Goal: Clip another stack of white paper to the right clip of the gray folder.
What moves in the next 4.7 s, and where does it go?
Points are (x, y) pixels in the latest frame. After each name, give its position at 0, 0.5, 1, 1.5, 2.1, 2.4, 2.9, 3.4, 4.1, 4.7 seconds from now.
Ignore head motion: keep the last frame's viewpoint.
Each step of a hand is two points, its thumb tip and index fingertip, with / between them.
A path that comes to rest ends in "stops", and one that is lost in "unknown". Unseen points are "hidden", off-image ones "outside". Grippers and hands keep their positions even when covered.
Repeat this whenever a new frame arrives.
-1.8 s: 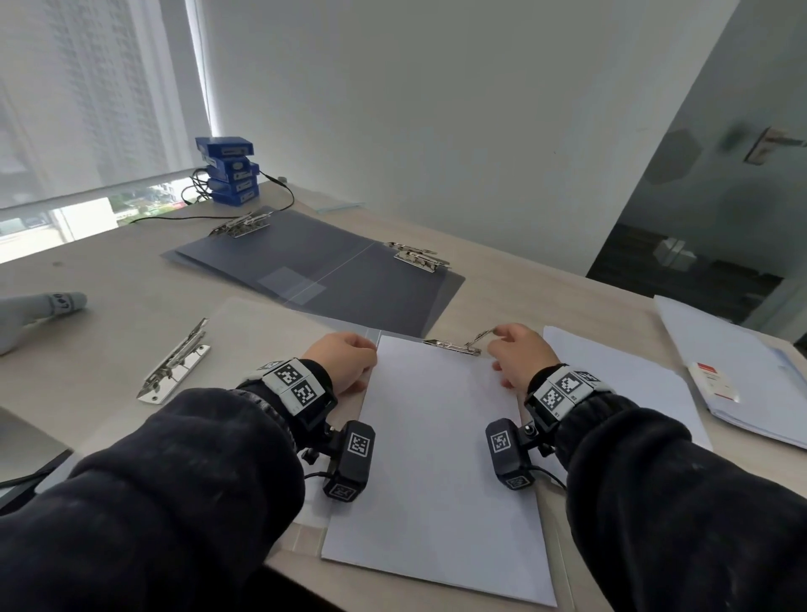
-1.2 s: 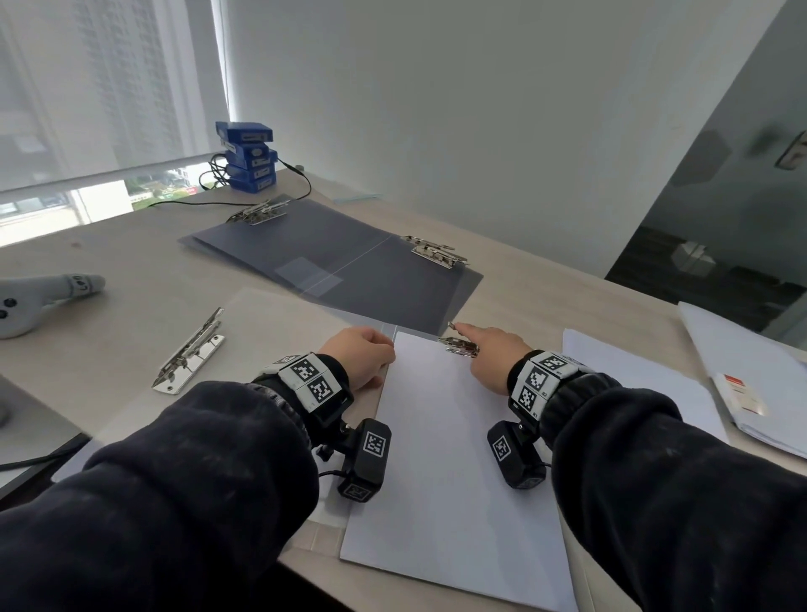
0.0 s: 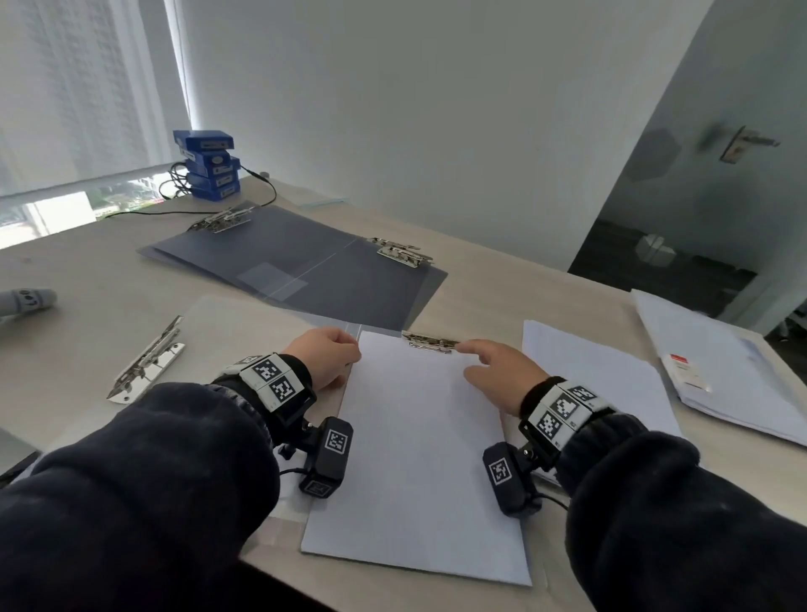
white paper stack: (599, 379) (599, 379) (599, 379) (605, 424) (622, 429) (615, 445) (614, 443) (628, 364) (679, 402) (707, 374)
left hand: (354, 352)/(359, 350) (467, 381)/(461, 369) (558, 441)/(527, 438) (552, 443)/(534, 416) (560, 441)/(544, 423) (559, 445)/(548, 426) (553, 444)/(546, 423) (550, 371)/(534, 351) (617, 384)/(620, 371) (624, 346)/(644, 345)
right hand: (468, 368)/(451, 343) (653, 445)/(635, 440) (717, 493)/(697, 501) (708, 480)/(689, 481) (723, 479)/(703, 459) (706, 496)/(700, 505) (704, 490)/(699, 493) (720, 454)/(709, 431) (769, 430)/(758, 414) (799, 418)/(780, 401)

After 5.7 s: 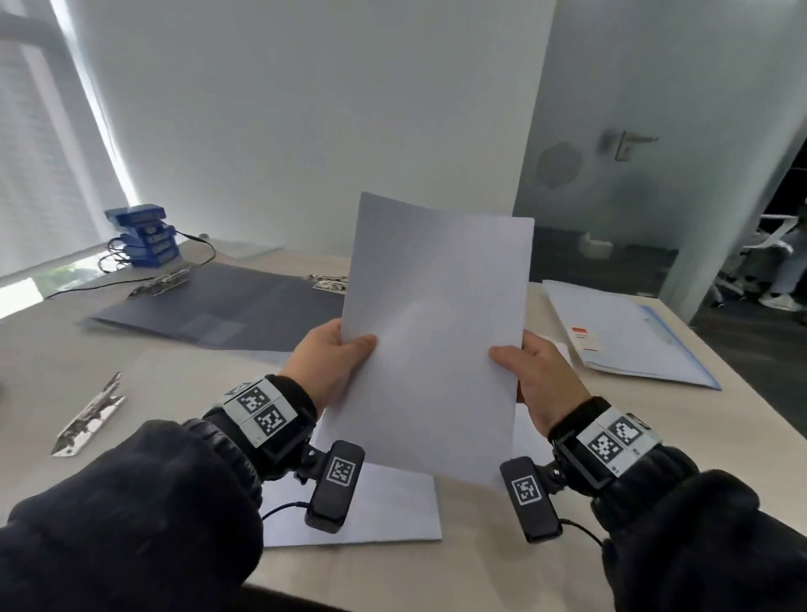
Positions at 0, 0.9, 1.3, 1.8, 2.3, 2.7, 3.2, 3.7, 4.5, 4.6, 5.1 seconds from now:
translucent white clip folder: (202, 397) (202, 397) (215, 433) (244, 430) (260, 429) (278, 427) (270, 432) (262, 434) (252, 434) stops
white paper stack: (431, 338) (207, 421) (187, 430) (184, 435) (188, 439) (196, 436) (196, 423) (188, 437) stops
left hand: (381, 335)/(381, 333) (31, 470)/(66, 437) (34, 471)/(67, 439) (32, 473)/(63, 442) (22, 468)/(57, 443) (45, 417)/(75, 403) (65, 417)/(84, 407) (65, 418)/(87, 409) (116, 383)/(132, 364) (111, 368)/(123, 355) (74, 388)/(85, 386)
right hand: (494, 350)/(479, 344) (257, 413)/(253, 408) (234, 418)/(235, 411) (229, 404)/(234, 412) (268, 403)/(270, 411) (270, 405)/(271, 411) (273, 403)/(269, 405) (261, 407)/(260, 406) (259, 405)/(261, 403) (259, 405)/(260, 403) (267, 391)/(265, 404)

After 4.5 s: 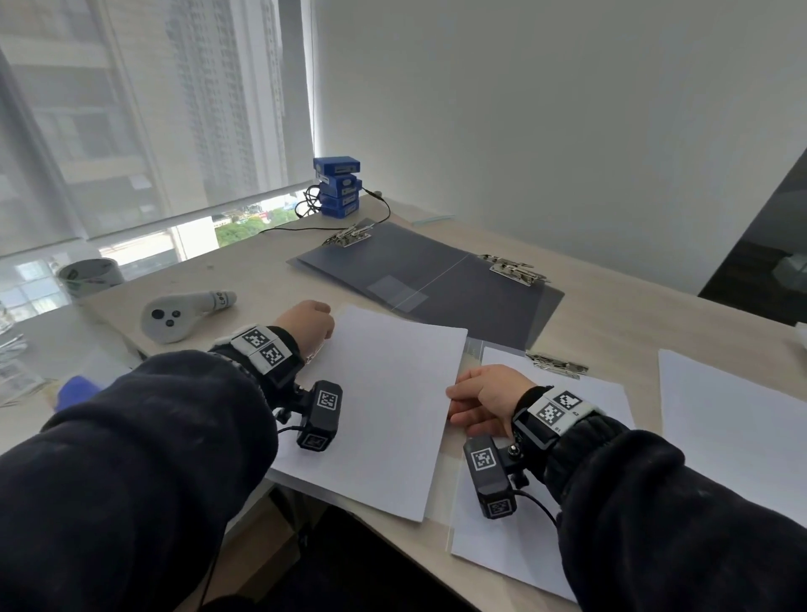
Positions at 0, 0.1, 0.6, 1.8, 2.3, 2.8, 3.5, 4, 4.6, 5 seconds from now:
translucent white clip folder: (454, 429) (454, 429) (454, 429) (454, 429) (454, 429) (454, 429) (454, 429) (454, 437) (516, 433) (603, 454)
white paper stack: (376, 404) (375, 404) (370, 404) (372, 404) (373, 403) (375, 403) (367, 402) (374, 395) (516, 360) hidden
left hand: (323, 335)/(331, 317) (320, 319)/(326, 307) (290, 330)/(298, 330) (282, 360)/(298, 355) (284, 381)/(294, 368) (291, 384)/(292, 366) (258, 388)/(251, 387) (255, 393)/(263, 393) (529, 357)/(532, 336) (546, 412)/(526, 408)
right hand: (448, 393)/(449, 391) (448, 393)/(448, 390) (458, 380)/(452, 393) (460, 389)/(454, 402) (462, 390)/(456, 403) (462, 388)/(454, 401) (462, 379)/(459, 381) (465, 382)/(461, 384) (705, 301)/(626, 331) (769, 447)/(738, 454)

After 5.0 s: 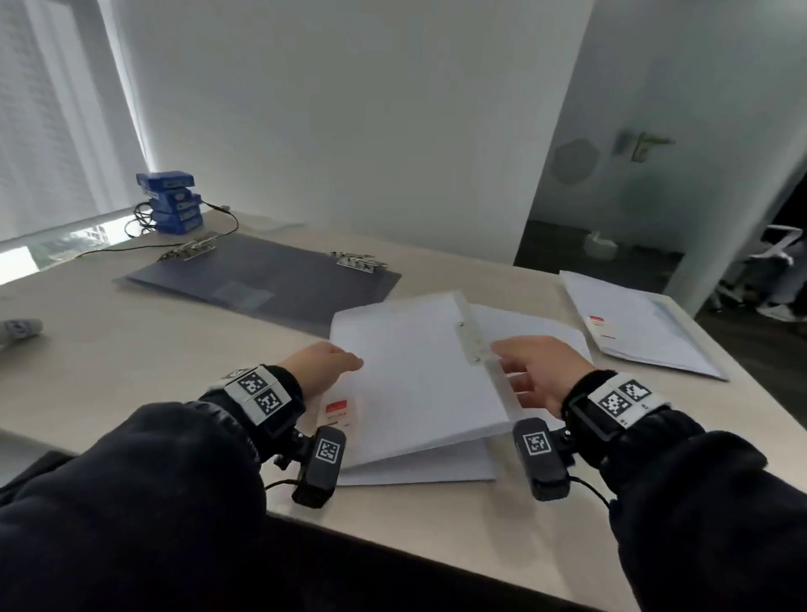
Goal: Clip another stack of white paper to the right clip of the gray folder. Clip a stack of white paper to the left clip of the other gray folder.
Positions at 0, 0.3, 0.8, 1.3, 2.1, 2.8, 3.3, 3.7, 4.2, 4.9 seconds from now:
translucent white clip folder: (416, 385) (408, 394) (385, 361) (434, 300) (642, 321) (634, 315) (649, 312) stops
white paper stack: (542, 334) (542, 334) (542, 334) (542, 334) (542, 334) (542, 334) (542, 334) (544, 361) (549, 361) (548, 319)
left hand: (359, 359)/(350, 363) (350, 354)/(347, 353) (333, 334)/(333, 315) (374, 285)/(372, 271) (533, 386)/(529, 368) (530, 406)/(534, 367) (531, 388)/(538, 368) (497, 383)/(485, 360) (496, 380)/(489, 365) (473, 331)/(482, 318)
right hand: (492, 341)/(483, 353) (487, 414)/(482, 399) (457, 387)/(461, 393) (507, 353)/(508, 361) (669, 356)/(665, 352) (675, 351)/(664, 359) (624, 389)/(617, 395) (601, 396)/(606, 412) (599, 391)/(592, 399) (600, 385)/(588, 369)

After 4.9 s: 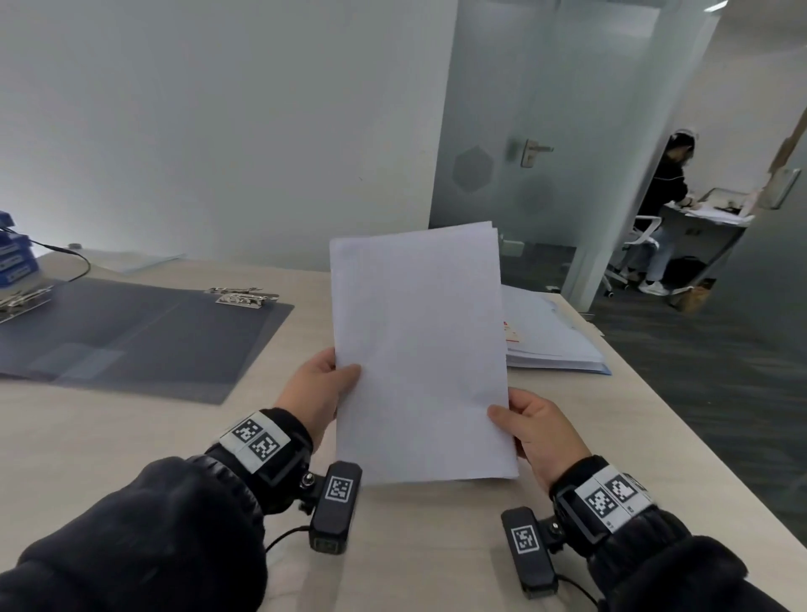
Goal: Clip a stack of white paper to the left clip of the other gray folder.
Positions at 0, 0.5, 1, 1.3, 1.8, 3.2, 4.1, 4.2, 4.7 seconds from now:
white paper stack: (422, 356) (424, 346) (381, 344) (377, 338) (345, 325) (90, 505) (84, 515) stops
gray folder with metal clips: (126, 337) (126, 337) (126, 337) (115, 337) (198, 402) (264, 431) (244, 439) (241, 442) (237, 445)
left hand: (356, 373)/(367, 356) (354, 347)/(362, 333) (313, 325)/(328, 337) (225, 400)/(210, 379) (268, 422)/(280, 407) outside outside outside outside
right hand: (491, 411)/(478, 396) (472, 380)/(464, 362) (450, 390)/(438, 378) (438, 386)/(427, 373) (404, 379)/(393, 367) (211, 486)/(207, 467) (217, 452)/(219, 447) (216, 445)/(219, 449) (220, 442)/(222, 449)

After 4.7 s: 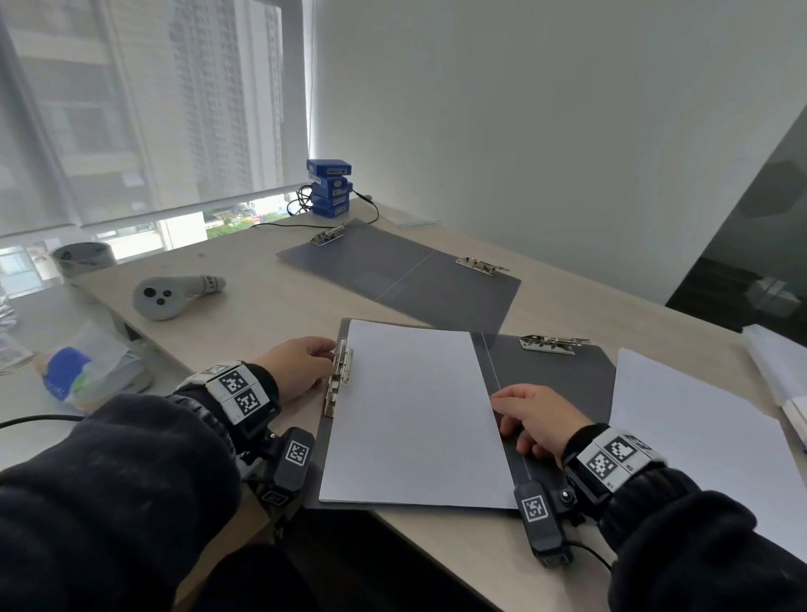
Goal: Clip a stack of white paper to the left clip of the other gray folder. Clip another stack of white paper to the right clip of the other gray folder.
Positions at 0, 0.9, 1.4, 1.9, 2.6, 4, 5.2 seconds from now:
white paper stack: (412, 411) (414, 412) (415, 414) (417, 412) (357, 372) (403, 370) (403, 370)
gray folder with metal clips: (493, 406) (493, 409) (493, 409) (496, 412) (434, 395) (445, 382) (445, 382)
white paper stack: (704, 435) (704, 435) (704, 435) (704, 435) (704, 435) (704, 435) (741, 455)
left hand: (329, 367)/(342, 350) (336, 364)/(340, 372) (338, 392)/(350, 368) (341, 412)/(346, 356) (274, 349)/(283, 315) (663, 476)/(629, 463) (661, 464)/(632, 426)
right hand: (492, 399)/(488, 406) (489, 395)/(487, 404) (491, 393)/(487, 403) (492, 392)/(488, 403) (443, 387)/(430, 389) outside outside

